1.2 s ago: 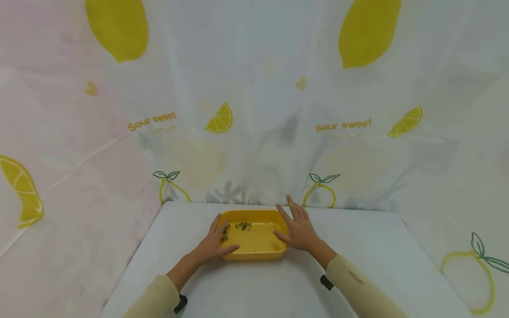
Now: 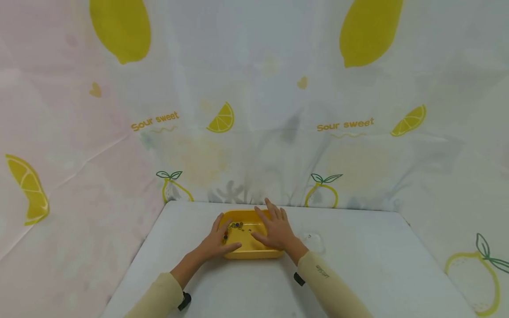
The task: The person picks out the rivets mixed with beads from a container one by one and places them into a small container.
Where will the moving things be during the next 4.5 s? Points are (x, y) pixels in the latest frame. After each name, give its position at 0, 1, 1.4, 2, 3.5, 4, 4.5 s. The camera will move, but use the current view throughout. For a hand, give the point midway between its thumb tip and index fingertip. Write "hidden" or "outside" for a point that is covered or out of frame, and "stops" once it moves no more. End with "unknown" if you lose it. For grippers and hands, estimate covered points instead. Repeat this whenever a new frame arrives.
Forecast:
right hand: (250, 221) (243, 226) (244, 230) (243, 235) stops

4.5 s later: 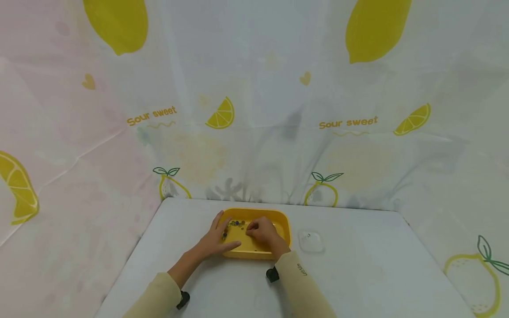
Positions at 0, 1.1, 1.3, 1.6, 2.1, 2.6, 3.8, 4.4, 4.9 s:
small metal rivet: (247, 231) (256, 213) (268, 211) (289, 211) (310, 211) (317, 216) (319, 227) (314, 231) (312, 230)
right hand: (242, 234) (251, 215) (265, 214) (285, 213) (306, 212) (313, 218) (316, 229) (311, 232) (309, 231)

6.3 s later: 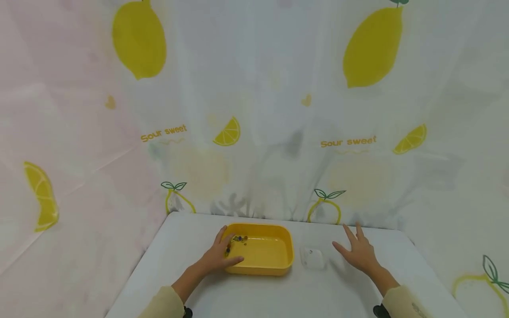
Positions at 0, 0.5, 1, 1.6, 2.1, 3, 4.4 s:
right hand: (336, 236) (335, 241) (334, 238) (328, 231) (322, 231) (301, 229) (238, 231)

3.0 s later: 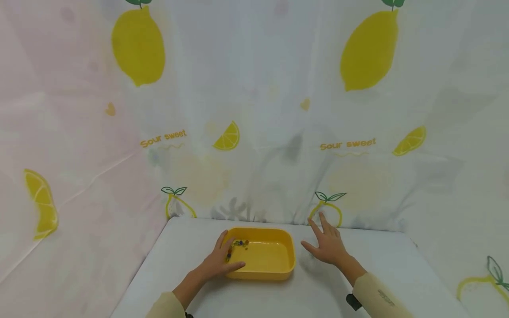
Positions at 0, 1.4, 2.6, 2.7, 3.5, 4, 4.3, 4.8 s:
right hand: (302, 232) (238, 235) (237, 250) stops

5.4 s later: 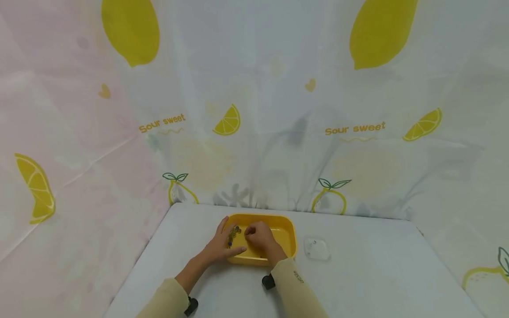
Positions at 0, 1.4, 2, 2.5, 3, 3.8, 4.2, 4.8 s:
small metal rivet: (246, 235) (251, 230) (270, 223) (278, 223) (282, 224) (293, 224) (301, 224) (313, 227)
right hand: (241, 237) (247, 231) (266, 225) (274, 225) (278, 226) (290, 226) (297, 225) (311, 228)

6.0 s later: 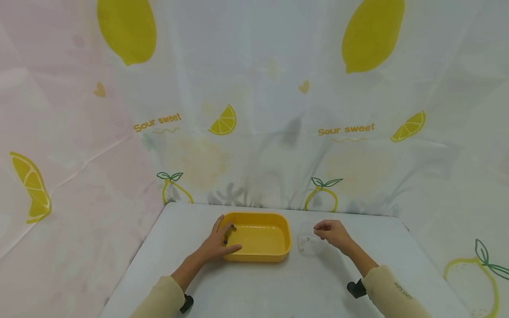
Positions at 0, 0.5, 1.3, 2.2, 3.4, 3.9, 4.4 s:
small metal rivet: (314, 230) (314, 230) (311, 249) (311, 249) hidden hidden hidden
right hand: (311, 232) (311, 232) (325, 216) (339, 227) (305, 211) (284, 211) (267, 216)

